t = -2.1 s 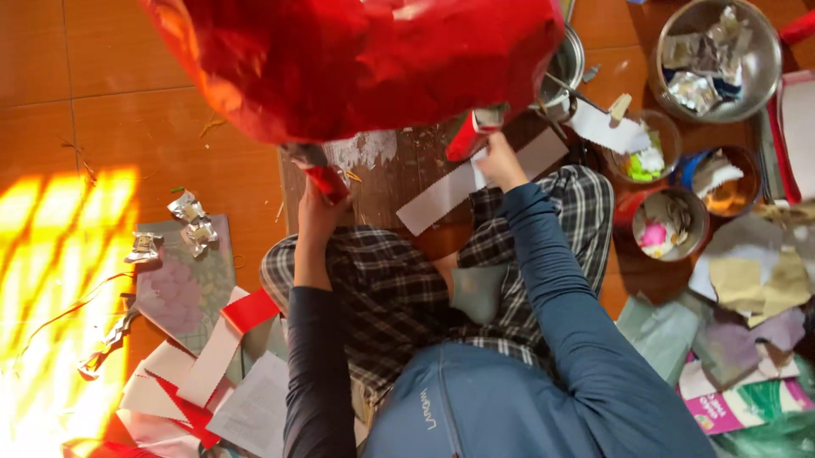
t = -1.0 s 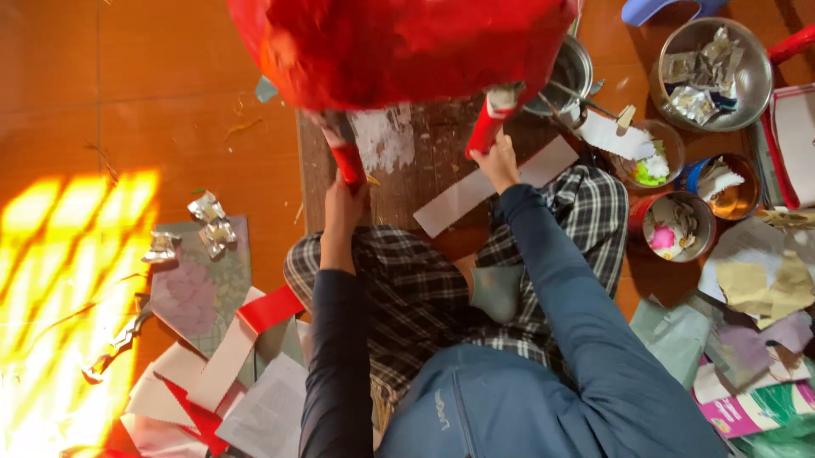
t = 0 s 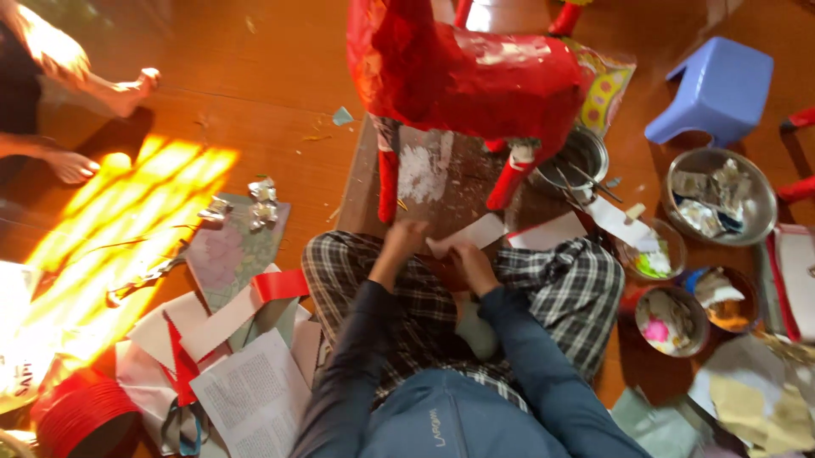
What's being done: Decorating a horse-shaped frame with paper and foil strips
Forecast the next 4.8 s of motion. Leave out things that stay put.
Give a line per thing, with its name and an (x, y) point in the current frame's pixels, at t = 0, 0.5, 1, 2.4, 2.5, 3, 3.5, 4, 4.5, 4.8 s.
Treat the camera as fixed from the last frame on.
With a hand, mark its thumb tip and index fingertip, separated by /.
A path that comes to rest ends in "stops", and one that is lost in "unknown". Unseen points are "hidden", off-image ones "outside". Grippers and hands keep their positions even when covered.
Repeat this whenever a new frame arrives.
red paper strip with white back: (466, 237) (476, 278) (466, 203) (481, 212) (481, 219) (479, 228) (475, 232) (473, 232) (484, 242) (463, 221)
thin glue brush: (567, 186) (564, 180) (579, 166) (527, 214) (525, 218) (502, 205) (530, 203) (572, 193) (622, 181) (622, 181)
left hand: (433, 228)/(422, 229) (449, 258)/(443, 250) (438, 199)/(437, 200) (487, 219)/(481, 216) (490, 227)/(481, 221) (488, 242)/(485, 245) (483, 241)/(484, 240) (476, 232)/(473, 230) (482, 223)/(493, 228) (452, 199)/(462, 212)
right hand: (446, 250)/(445, 252) (551, 200)/(558, 193) (585, 181)/(584, 175) (544, 235)/(537, 222) (537, 237)/(529, 221) (523, 232)/(512, 220) (535, 233)/(527, 218) (571, 309)/(557, 293) (553, 240)/(552, 228) (477, 205)/(474, 188)

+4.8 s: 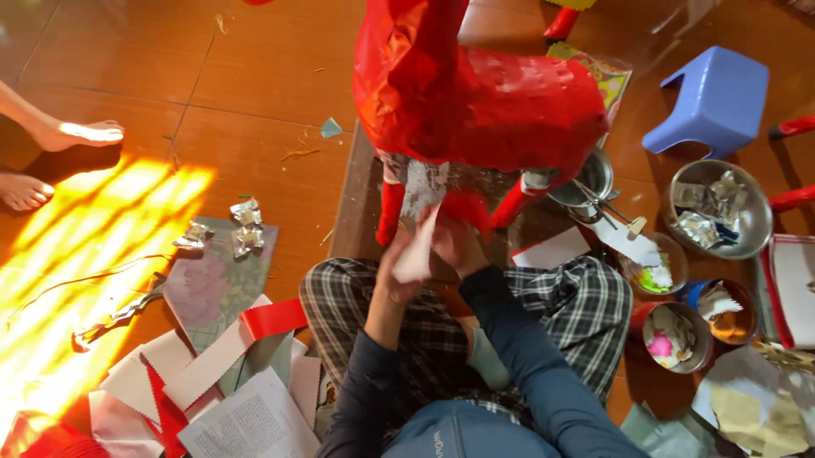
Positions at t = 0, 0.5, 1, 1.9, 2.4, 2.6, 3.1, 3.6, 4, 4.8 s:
red paper strip with white back: (427, 239) (394, 192) (407, 198) (393, 186) (399, 168) (381, 173) (388, 175) (396, 178) (392, 183) hidden
left hand: (412, 225)/(423, 238) (404, 193)/(372, 165) (422, 197)/(399, 184) (402, 207)/(401, 206) (408, 174)/(383, 159) (404, 167)/(382, 160) (420, 183)/(394, 159) (401, 186)/(400, 137) (409, 173)/(402, 141) (385, 219)/(351, 190)
right hand: (440, 226)/(436, 207) (427, 169)/(419, 172) (428, 183)/(427, 183) (393, 191)/(410, 167) (405, 170)/(407, 162) (416, 180)/(425, 166) (369, 167)/(376, 156) (372, 196)/(377, 180) (369, 195)/(373, 179) (443, 256)/(443, 247)

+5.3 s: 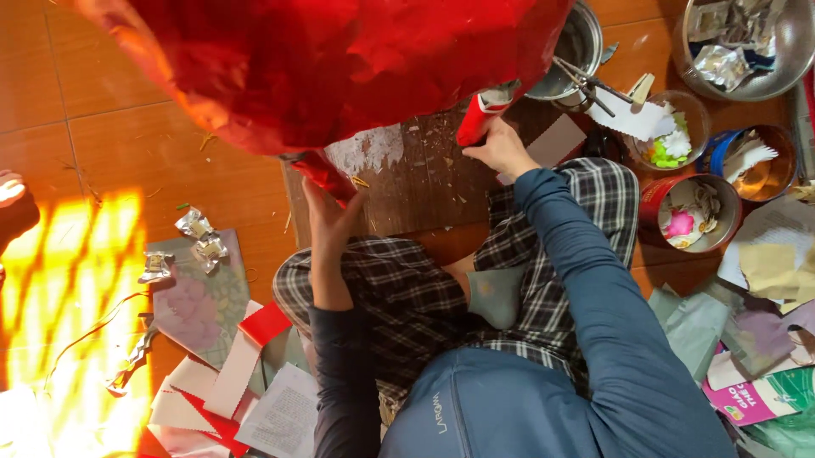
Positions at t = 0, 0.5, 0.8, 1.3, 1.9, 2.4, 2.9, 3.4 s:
red paper horse frame: (357, 57) (353, 65) (341, 58) (363, 46) outside outside outside outside
left hand: (363, 195)/(311, 163) (354, 193)/(316, 173) (352, 187)/(313, 170) (356, 174)/(312, 156) (342, 188)/(280, 175) (305, 188)/(276, 176) (377, 182)/(363, 171) (422, 203)/(408, 183)
right hand: (462, 154)/(476, 125) (452, 128)/(475, 110) (453, 135)/(475, 105) (459, 153)/(491, 112) (403, 209)/(402, 186) (351, 168)/(368, 116) (269, 48)/(278, 14) outside

